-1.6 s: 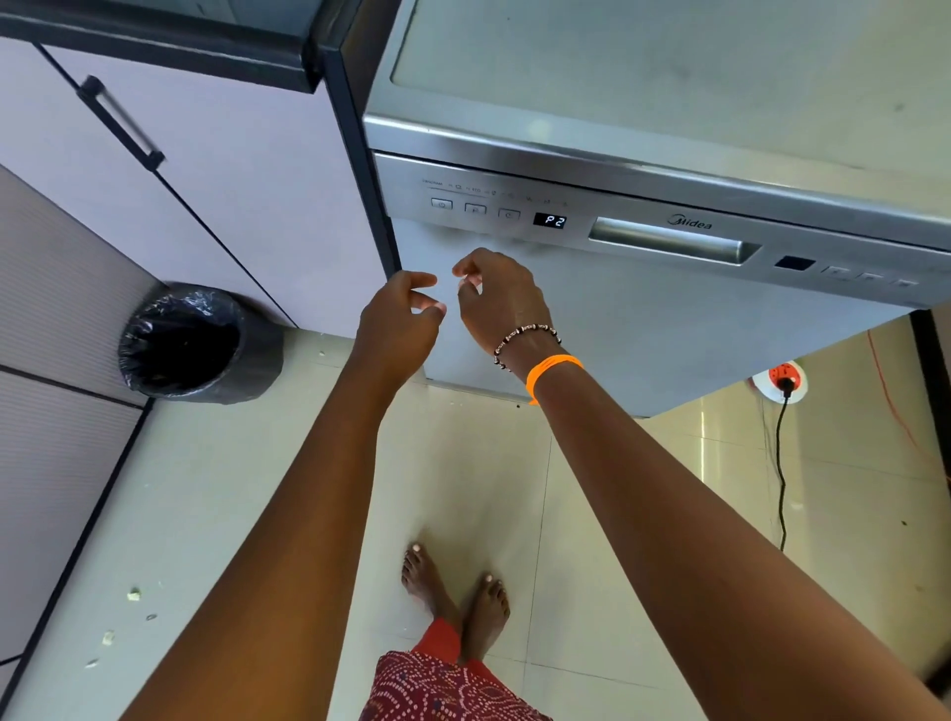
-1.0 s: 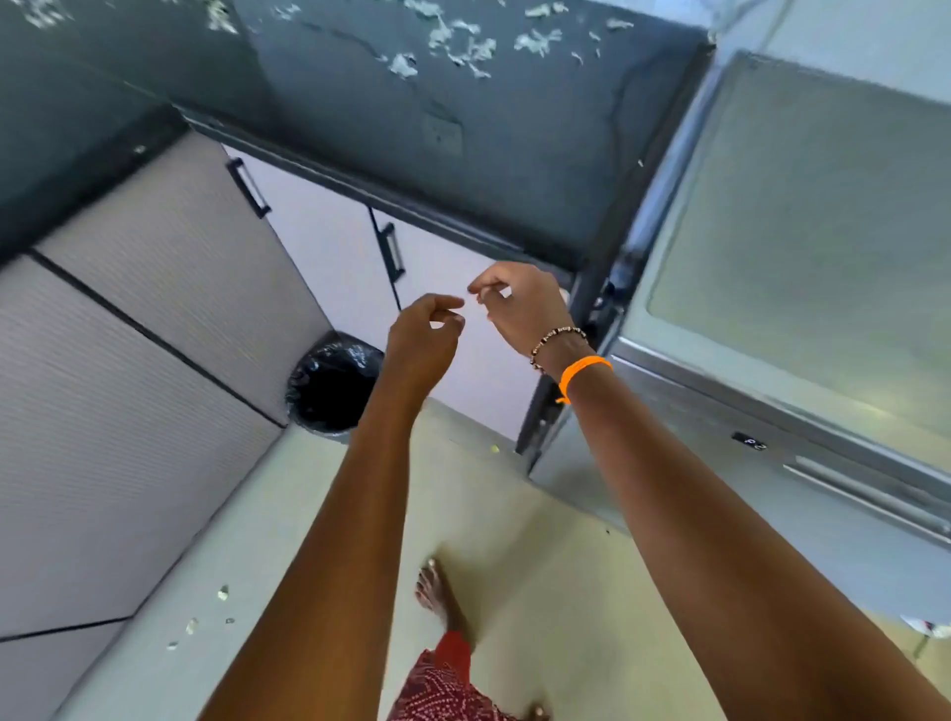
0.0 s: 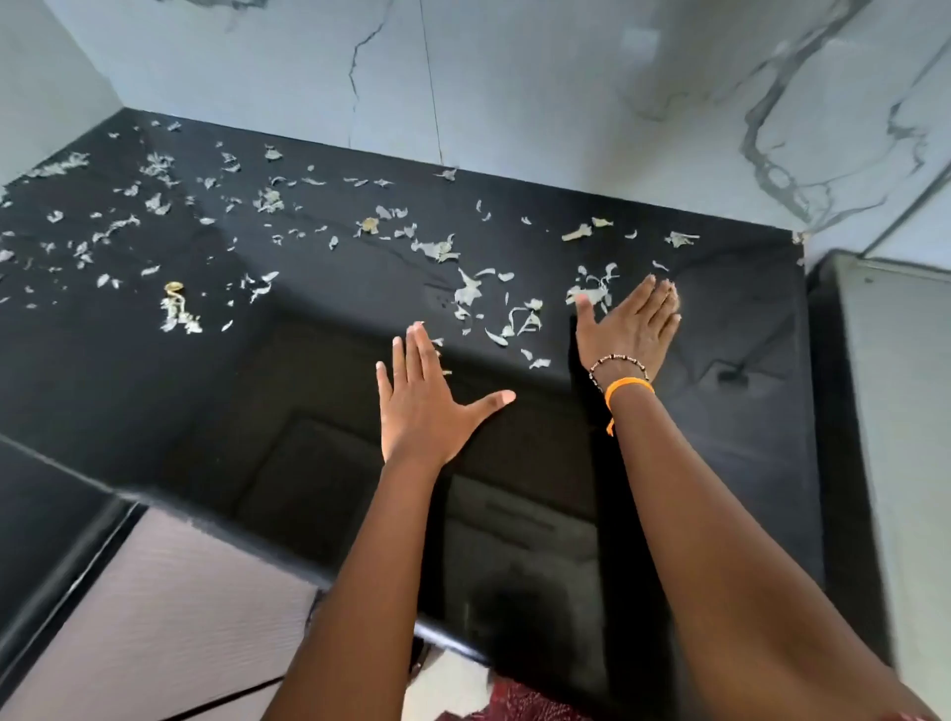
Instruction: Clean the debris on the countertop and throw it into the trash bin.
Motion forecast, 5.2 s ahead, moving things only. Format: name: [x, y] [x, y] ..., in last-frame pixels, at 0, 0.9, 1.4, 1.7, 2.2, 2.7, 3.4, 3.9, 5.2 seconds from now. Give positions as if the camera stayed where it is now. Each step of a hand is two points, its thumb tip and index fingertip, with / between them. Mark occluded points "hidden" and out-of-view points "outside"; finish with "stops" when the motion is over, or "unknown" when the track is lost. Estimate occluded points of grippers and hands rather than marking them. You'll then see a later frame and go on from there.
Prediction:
pile of garlic peels: [498, 297] [490, 293] [466, 301] [467, 343] [357, 286] [282, 298] [194, 314] [191, 307] [298, 226]
left hand: [511, 388]/[414, 323] [515, 347]/[444, 280] [480, 315]/[432, 277] [368, 328]/[347, 305] [294, 372]/[276, 345] [296, 368]/[271, 338] [21, 392]/[75, 357] outside/[11, 401] [202, 280]/[205, 308]
right hand: [582, 294]/[658, 279] [508, 261]/[522, 221] [461, 281]/[457, 249] [515, 324]/[543, 283] [355, 250]/[390, 234] [292, 279]/[308, 263] [165, 312]/[202, 258] [138, 396]/[137, 351] [346, 216]/[357, 190]

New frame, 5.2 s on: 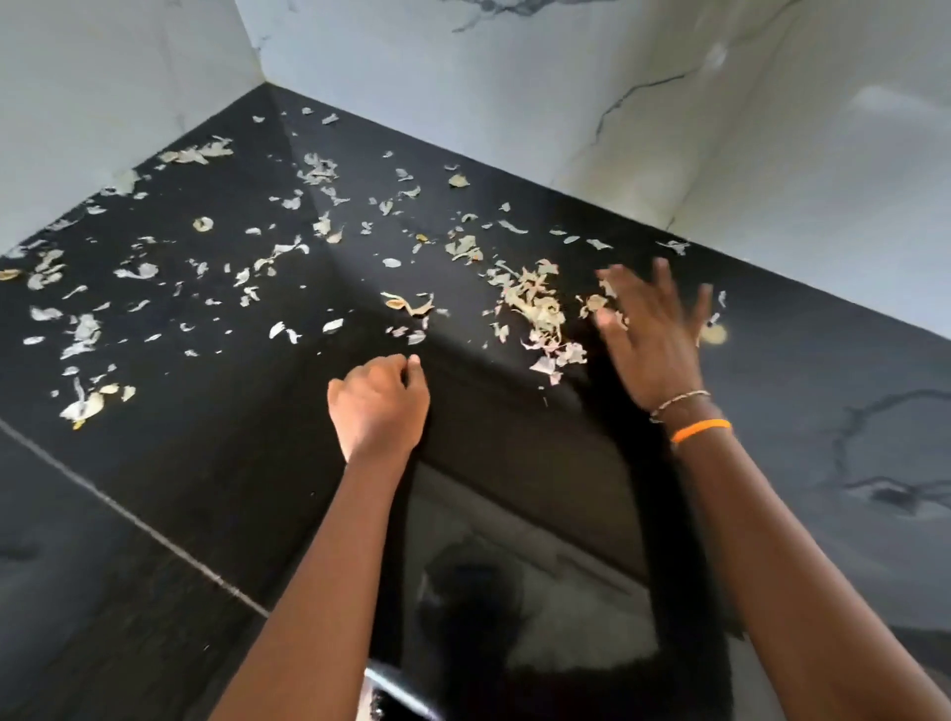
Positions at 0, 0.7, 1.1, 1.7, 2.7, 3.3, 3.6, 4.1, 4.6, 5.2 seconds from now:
pile of garlic peels: [535, 309] [508, 313] [505, 307] [464, 340] [364, 342] [252, 340] [147, 353] [147, 353] [226, 317] [309, 288]
left hand: [406, 356]/[406, 392] [413, 357]/[407, 398] [418, 362]/[411, 396] [409, 358]/[411, 391] [298, 341]/[342, 367] [115, 447]/[155, 486] [91, 431]/[136, 482] [16, 468]/[68, 493] [53, 452]/[87, 494] outside/[61, 439]
right hand: [604, 311]/[606, 271] [652, 222]/[659, 225] [550, 231]/[544, 217] [506, 291]/[494, 275] [373, 291]/[382, 273] [272, 320]/[324, 285] [242, 629]/[208, 555] [87, 422]/[33, 401] [151, 364]/[158, 303] [111, 418]/[80, 368]

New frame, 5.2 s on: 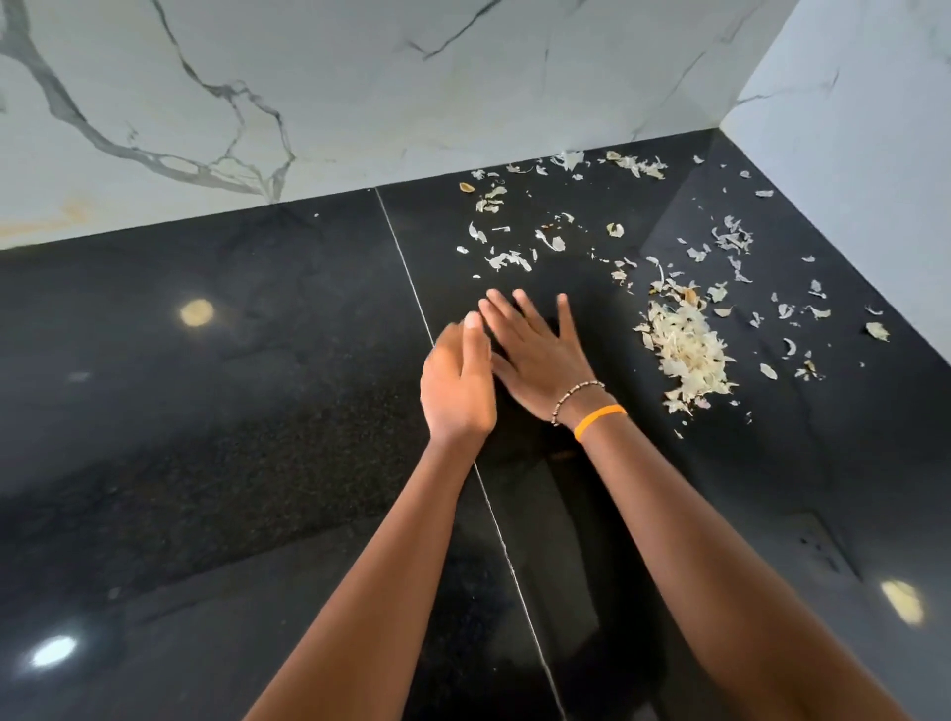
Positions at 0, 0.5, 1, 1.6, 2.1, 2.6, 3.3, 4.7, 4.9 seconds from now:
pile of garlic peels: [687, 349] [687, 349] [687, 349] [686, 335] [682, 328] [715, 335] [750, 310] [687, 287] [677, 290]
left hand: [472, 311]/[487, 360] [429, 273]/[432, 307] [452, 286]/[446, 325] [454, 290]/[451, 330] [483, 287]/[493, 319] [584, 332]/[575, 362] [603, 346]/[590, 356] [685, 342]/[613, 251] [684, 340]/[613, 249]
right hand: [484, 347]/[487, 295] [436, 262]/[436, 225] [482, 225]/[499, 191] [559, 229]/[606, 211] [540, 303]/[563, 258] [598, 444]/[606, 382] [666, 384]/[681, 334] [739, 247]/[738, 232] [796, 255]/[804, 249]

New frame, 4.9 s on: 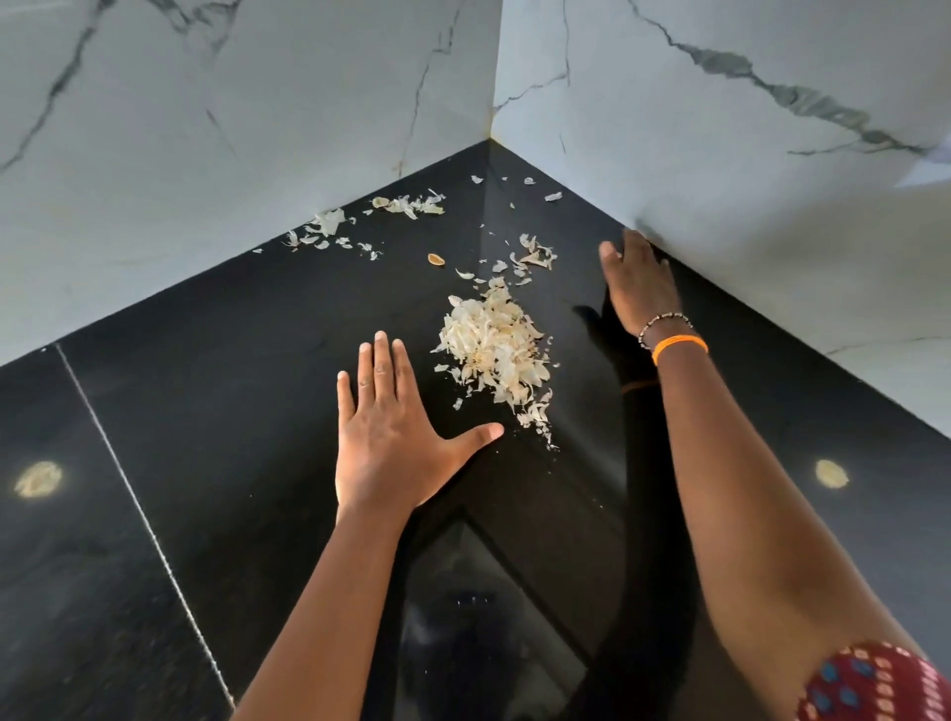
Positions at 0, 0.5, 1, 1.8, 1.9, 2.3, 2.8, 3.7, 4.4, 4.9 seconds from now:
pile of garlic peels: [495, 345] [495, 345] [495, 345] [480, 355] [474, 353] [474, 353] [474, 353] [470, 348] [476, 349] [479, 354]
left hand: [502, 422]/[391, 329] [420, 338]/[357, 284] [411, 326]/[343, 270] [404, 319]/[340, 267] [399, 314]/[331, 265] [387, 306]/[308, 261] [325, 283]/[237, 265] [356, 291]/[274, 261] [347, 291]/[279, 260] [377, 307]/[336, 265]
right hand: [604, 258]/[614, 244] [502, 263]/[507, 228] [454, 252]/[454, 222] [412, 289]/[387, 258] [400, 262]/[378, 233] [376, 235]/[355, 231] [285, 251]/[226, 260] [349, 213]/[335, 227] [362, 252]/[331, 252] [386, 314]/[371, 330]

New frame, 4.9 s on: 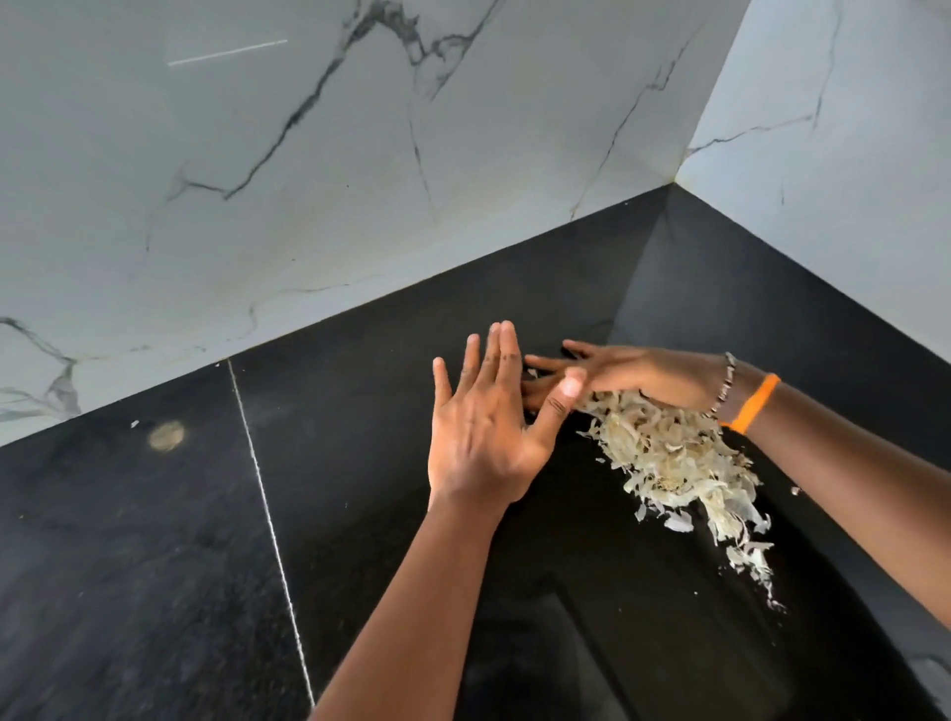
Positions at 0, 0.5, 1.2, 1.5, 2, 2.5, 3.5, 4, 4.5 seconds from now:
pile of garlic peels: [676, 453] [669, 465] outside outside outside outside outside outside outside
left hand: [574, 385]/[509, 317] [602, 416]/[555, 340] outside/[596, 552] outside/[582, 535] outside/[582, 541] outside/[602, 674] outside/[493, 651] outside/[584, 714] outside
right hand: [566, 386]/[535, 395] [653, 379]/[600, 364] [692, 540]/[612, 472] [574, 417]/[567, 364] [841, 594]/[751, 492] outside outside/[711, 662] outside/[582, 670] outside

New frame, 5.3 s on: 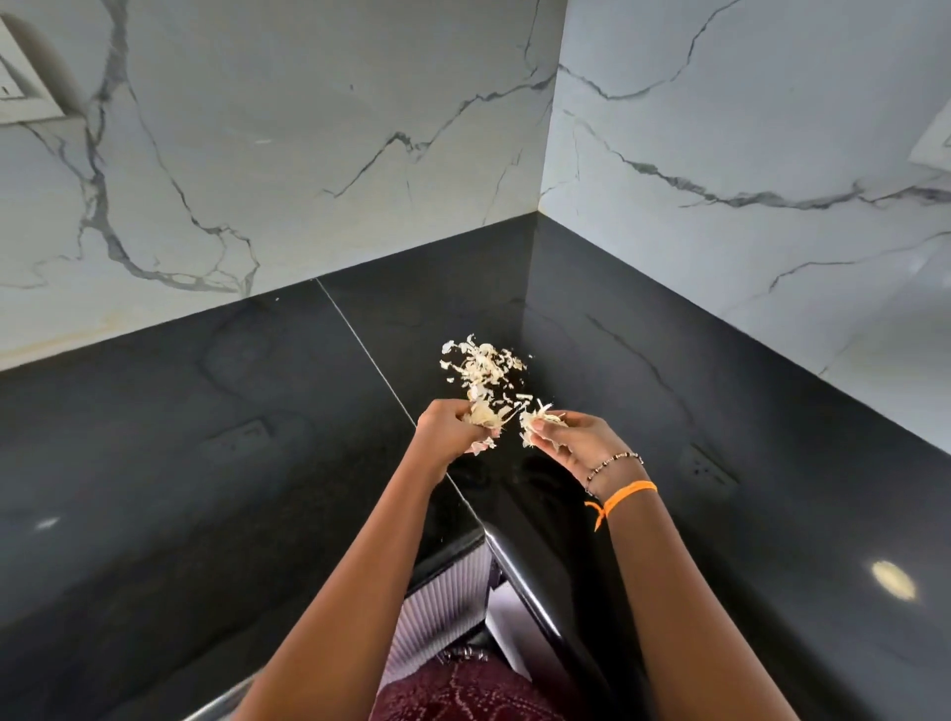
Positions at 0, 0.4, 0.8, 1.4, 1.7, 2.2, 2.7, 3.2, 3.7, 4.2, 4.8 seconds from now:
pile of garlic peels: [510, 421] [508, 485] [499, 623] [475, 711] outside outside outside outside outside outside hidden
left hand: [495, 439]/[488, 432] [477, 527]/[480, 512] [454, 688]/[458, 668] outside/[452, 709] outside outside [423, 655]/[435, 670] [382, 515]/[394, 499] [395, 459]/[407, 440] [399, 408]/[406, 392] [431, 365]/[404, 340]
right hand: [532, 426]/[535, 419] [517, 507]/[518, 499] [496, 676]/[493, 669] outside outside outside [435, 622]/[424, 673] [425, 575]/[420, 501] [418, 504]/[403, 455] [491, 390]/[514, 351] [476, 341]/[501, 319]

